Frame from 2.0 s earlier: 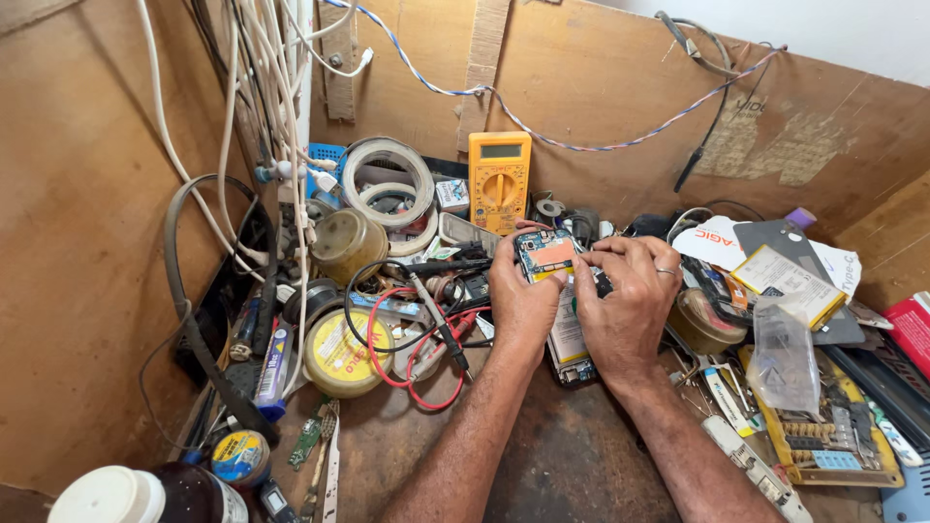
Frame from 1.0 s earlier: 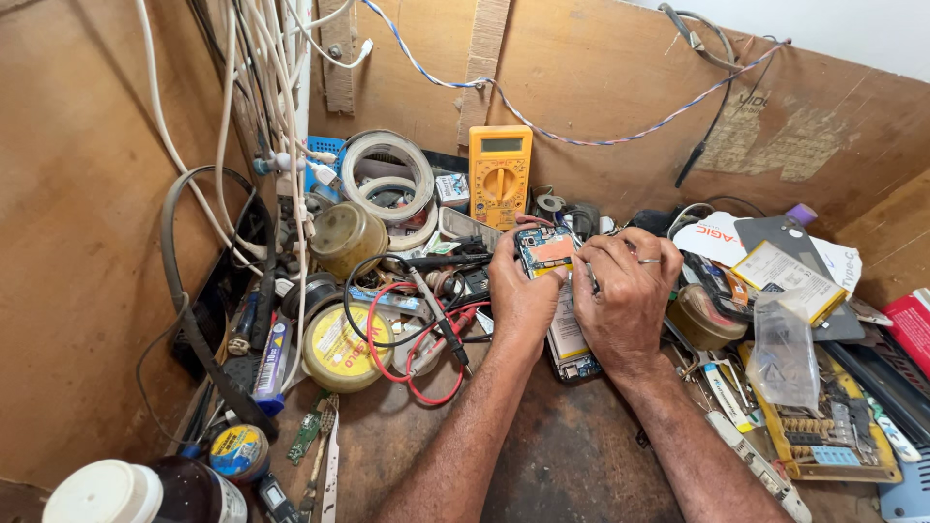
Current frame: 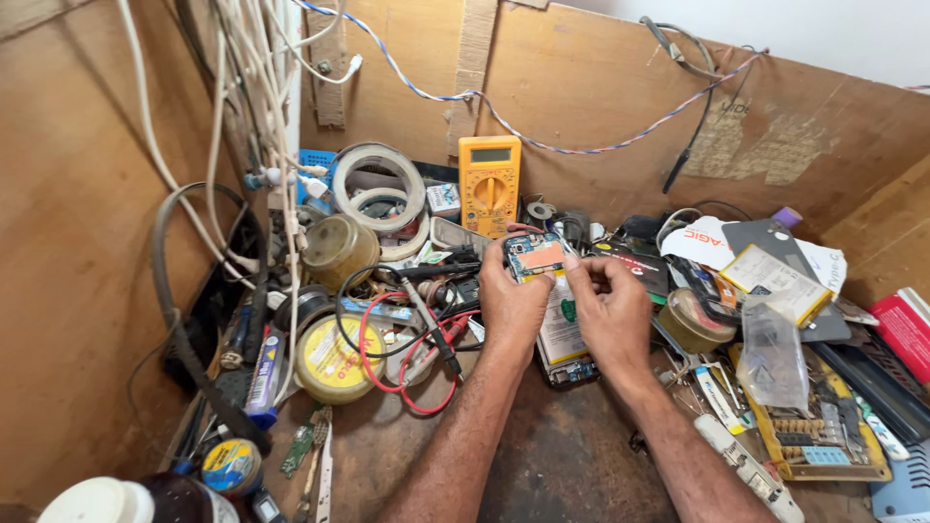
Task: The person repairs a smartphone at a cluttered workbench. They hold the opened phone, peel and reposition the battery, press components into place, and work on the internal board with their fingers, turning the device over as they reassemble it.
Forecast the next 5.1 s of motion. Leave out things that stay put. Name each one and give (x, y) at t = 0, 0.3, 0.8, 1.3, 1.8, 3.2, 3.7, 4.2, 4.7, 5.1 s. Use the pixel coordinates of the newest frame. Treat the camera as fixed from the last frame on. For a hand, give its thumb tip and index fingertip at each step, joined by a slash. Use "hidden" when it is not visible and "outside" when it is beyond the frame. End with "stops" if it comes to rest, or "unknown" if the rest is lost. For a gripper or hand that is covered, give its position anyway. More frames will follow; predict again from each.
left hand: (548, 276)/(527, 237) (547, 277)/(526, 239) (545, 277)/(526, 236) (557, 275)/(535, 227) (564, 284)/(548, 235) (562, 280)/(539, 238) (561, 277)/(540, 236) (563, 274)/(540, 243) (565, 275)/(535, 236) (560, 279)/(528, 238)
right hand: (570, 263)/(574, 272) (569, 262)/(574, 271) (565, 264)/(571, 271) (573, 271)/(584, 252) (576, 274)/(601, 247) (576, 274)/(596, 256) (573, 274)/(599, 255) (570, 274)/(598, 255) (571, 276)/(596, 257) (569, 276)/(591, 258)

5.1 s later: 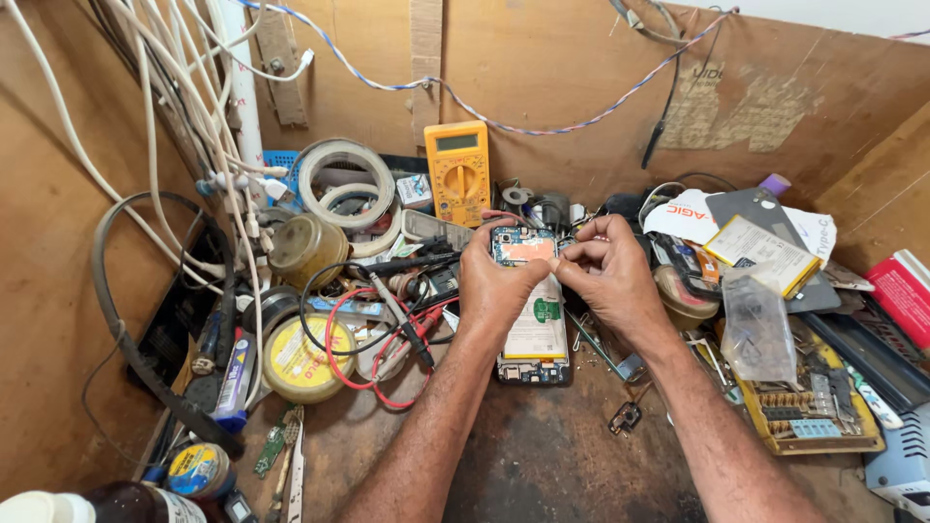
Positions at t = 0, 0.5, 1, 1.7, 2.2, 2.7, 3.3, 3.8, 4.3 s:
opened smartphone with exposed battery: (530, 304) (528, 303) (529, 303) (532, 301) (540, 284) (542, 284) (533, 277) (525, 282) (524, 284)
left hand: (547, 264)/(513, 225) (545, 261)/(512, 227) (516, 240)/(512, 224) (518, 253)/(513, 221) (522, 240)/(513, 206) (518, 242)/(508, 210) (507, 233)/(503, 216) (534, 235)/(508, 222) (533, 237)/(499, 221)
right hand: (556, 261)/(578, 241) (553, 263)/(575, 242) (554, 253)/(575, 240) (573, 247)/(583, 234) (565, 255)/(563, 254) (550, 260)/(561, 253) (554, 259)/(553, 266) (540, 265)/(547, 273) (539, 267)/(544, 274)

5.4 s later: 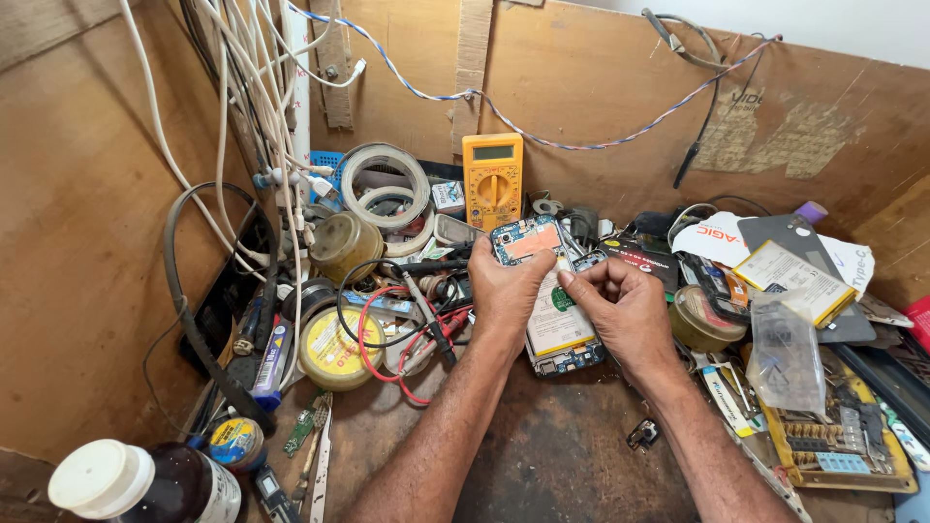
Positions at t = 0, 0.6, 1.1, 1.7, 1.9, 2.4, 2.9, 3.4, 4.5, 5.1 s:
opened smartphone with exposed battery: (548, 295) (562, 290) (561, 284) (555, 284) (546, 279) (566, 282) (565, 275) (544, 277) (548, 295) (546, 294)
left hand: (549, 253)/(526, 232) (518, 225)/(540, 226) (474, 217)/(529, 206) (491, 230)/(555, 217) (478, 227)/(541, 218) (513, 210)/(539, 225) (519, 217)/(540, 224) (505, 215)/(507, 203) (532, 223)/(510, 208) (528, 223)/(505, 208)
right hand: (565, 279)/(569, 285) (581, 272)/(581, 279) (584, 273)/(582, 273) (577, 271)/(580, 269) (568, 272)/(575, 263) (566, 301)/(561, 263) (584, 296)/(575, 259) (575, 303)/(563, 270) (572, 274)/(562, 271) (564, 271)/(555, 270)

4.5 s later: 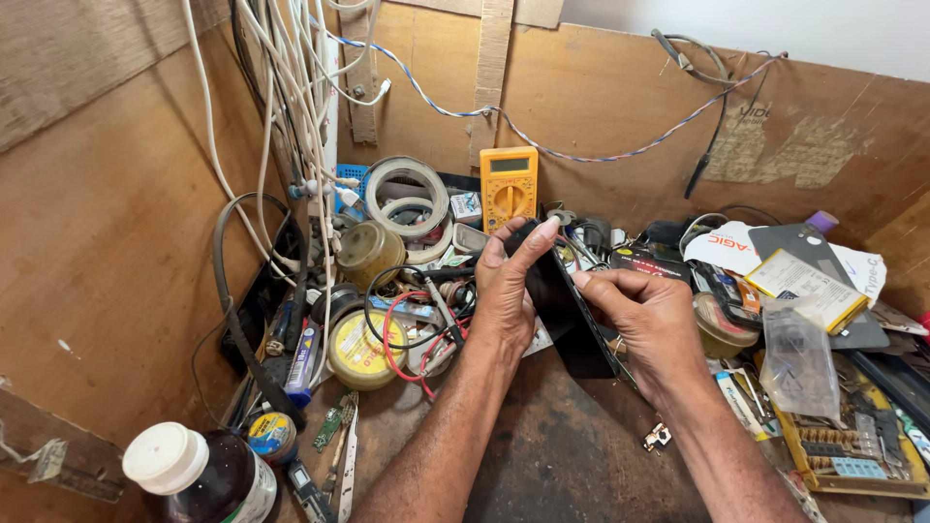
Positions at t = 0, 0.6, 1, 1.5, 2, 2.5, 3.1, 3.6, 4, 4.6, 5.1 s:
right hand: (585, 282)/(575, 279) (577, 279)/(569, 278) (572, 275)/(567, 276) (575, 275)/(568, 274) (574, 264)/(571, 271) (567, 268)/(564, 275) (569, 271)/(564, 276) (569, 269)/(566, 277) stops

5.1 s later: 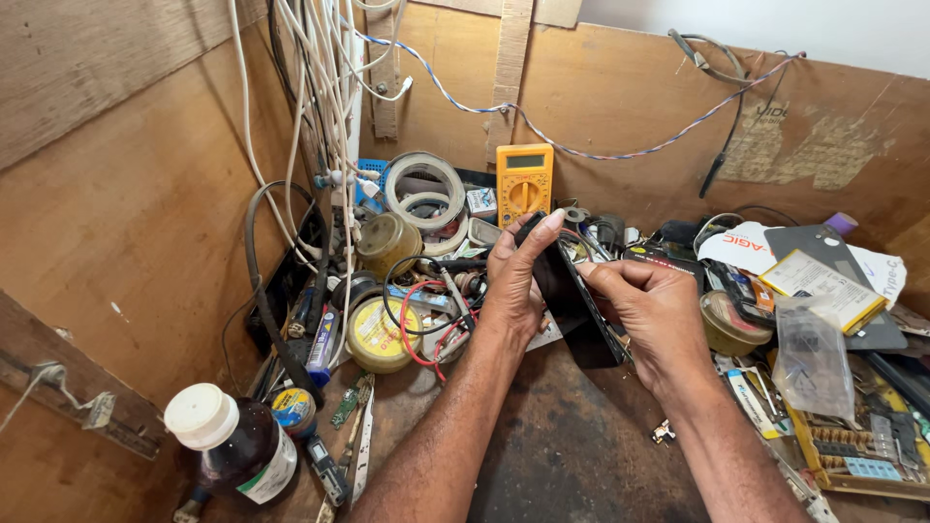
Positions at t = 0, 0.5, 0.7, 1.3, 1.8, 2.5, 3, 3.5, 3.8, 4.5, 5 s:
opened smartphone with exposed battery: (570, 293) (568, 294) (568, 294) (569, 295) (567, 294) (566, 293) (567, 292) (567, 293) (567, 293) (567, 284) (597, 265)
left hand: (551, 225)/(534, 212) (550, 224)/(537, 212) (550, 224)/(538, 212) (551, 220)/(538, 213) (550, 222)/(536, 212) (550, 220)/(536, 211) (550, 223)/(534, 211) (550, 222)/(533, 211) (551, 222)/(537, 212) (552, 216)/(533, 211) (537, 229)/(552, 190)
right hand: (589, 269)/(581, 271) (584, 269)/(578, 273) (583, 269)/(577, 273) (582, 268)/(577, 274) (580, 266)/(575, 272) (580, 267)/(576, 273) (580, 268)/(577, 274) (581, 267)/(576, 272) (581, 267)/(576, 274) (568, 313)/(578, 299) (607, 308)/(610, 267)

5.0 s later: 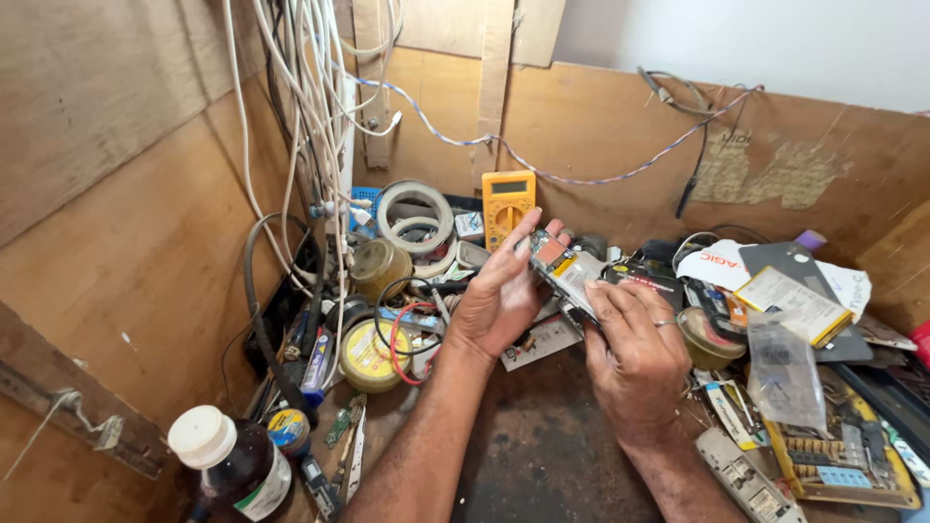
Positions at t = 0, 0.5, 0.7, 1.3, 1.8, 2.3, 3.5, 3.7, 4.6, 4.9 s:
opened smartphone with exposed battery: (581, 283) (591, 276) (592, 276) (593, 278) (584, 294) (570, 299) (558, 312) (562, 318) stops
left hand: (523, 250)/(538, 211) (525, 262)/(547, 203) (524, 264)/(549, 202) (539, 255)/(554, 206) (551, 240)/(556, 240) (536, 249)/(538, 254) (543, 263)/(515, 242) stops
right hand: (591, 324)/(592, 285) (600, 320)/(595, 281) (601, 318)/(597, 282) (615, 312)/(608, 280) (589, 306)/(600, 286) (579, 312)/(589, 292) (561, 317)/(574, 301) (585, 291)/(569, 294) (573, 290)/(568, 292) (575, 289)/(569, 293)

